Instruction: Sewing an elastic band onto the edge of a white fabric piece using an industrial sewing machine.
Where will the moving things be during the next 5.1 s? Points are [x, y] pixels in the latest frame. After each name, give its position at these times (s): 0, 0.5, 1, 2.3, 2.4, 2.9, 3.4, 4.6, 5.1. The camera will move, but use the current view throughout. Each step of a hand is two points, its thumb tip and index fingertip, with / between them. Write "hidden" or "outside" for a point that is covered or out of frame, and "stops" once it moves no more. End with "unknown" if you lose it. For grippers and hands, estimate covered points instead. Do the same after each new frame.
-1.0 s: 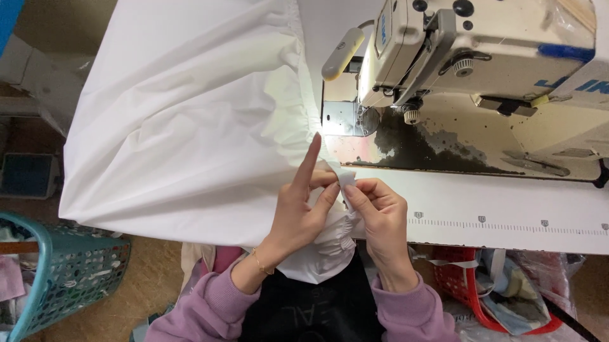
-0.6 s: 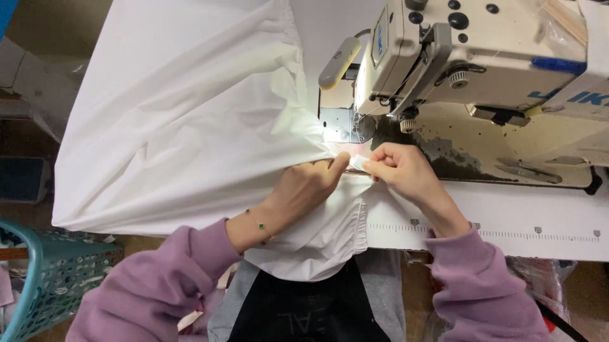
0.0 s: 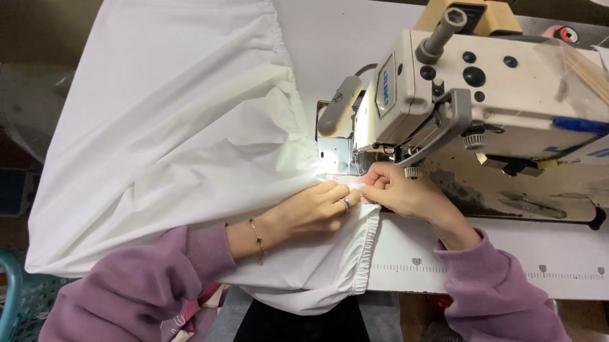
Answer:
white fabric with elastic edge: [195, 157] [198, 147] [202, 148] [197, 147] [198, 148] [197, 144] [195, 133] [134, 211] [165, 183]
left hand: [346, 206]/[345, 207] [348, 188]/[345, 191] [348, 183]/[343, 185] [348, 163]/[340, 171] [349, 162]/[341, 170] [349, 166]/[343, 169] [331, 155]/[317, 126] [288, 174]/[246, 166] [289, 103]/[275, 97]
right hand: [366, 191]/[369, 194] [374, 190]/[370, 191] [374, 185]/[364, 189] [381, 165]/[367, 158] [378, 164]/[364, 157] [378, 166]/[364, 160] [364, 182]/[366, 158] [332, 300]/[317, 268] [369, 296]/[352, 299]

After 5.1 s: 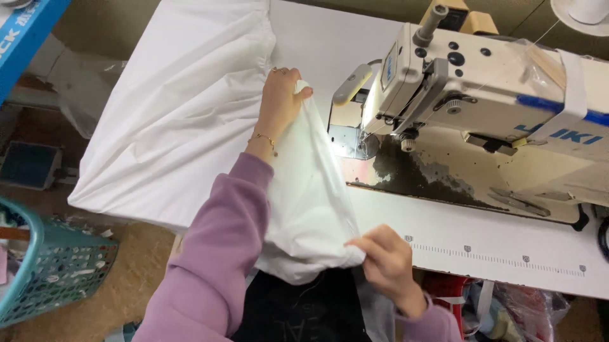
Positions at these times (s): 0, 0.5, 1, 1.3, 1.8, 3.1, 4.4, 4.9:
white fabric with elastic edge: [205, 133] [232, 114] [231, 114] [237, 111] [227, 121] [239, 143] [265, 132] [238, 126]
left hand: [310, 89]/[299, 84] [361, 125]/[357, 116] [347, 116]/[350, 111] [352, 118]/[349, 116] [333, 122]/[353, 113] [342, 190]/[349, 193] [364, 284]/[354, 280] [358, 124]/[352, 115]
right hand: [364, 242]/[349, 243] [331, 298]/[333, 304] [339, 301]/[339, 308] [343, 286]/[326, 279] [349, 284]/[340, 277] [380, 321]/[369, 309] [374, 307]/[365, 301] [347, 303]/[340, 299]

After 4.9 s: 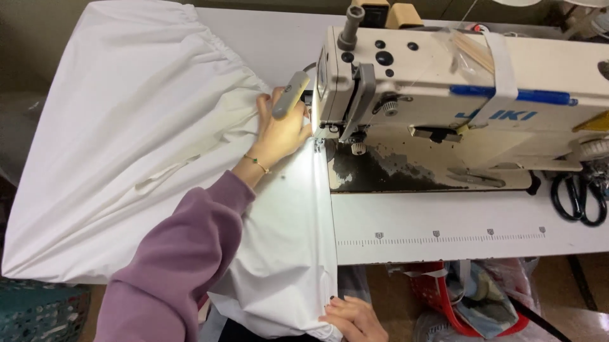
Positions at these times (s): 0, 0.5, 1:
white fabric with elastic edge: [176, 157] [182, 112] [188, 89]
left hand: [309, 127]/[301, 119] [315, 69]/[308, 78] [336, 48]/[315, 42]
right hand: [326, 319]/[318, 316] [326, 265]/[314, 265] [325, 204]/[307, 207]

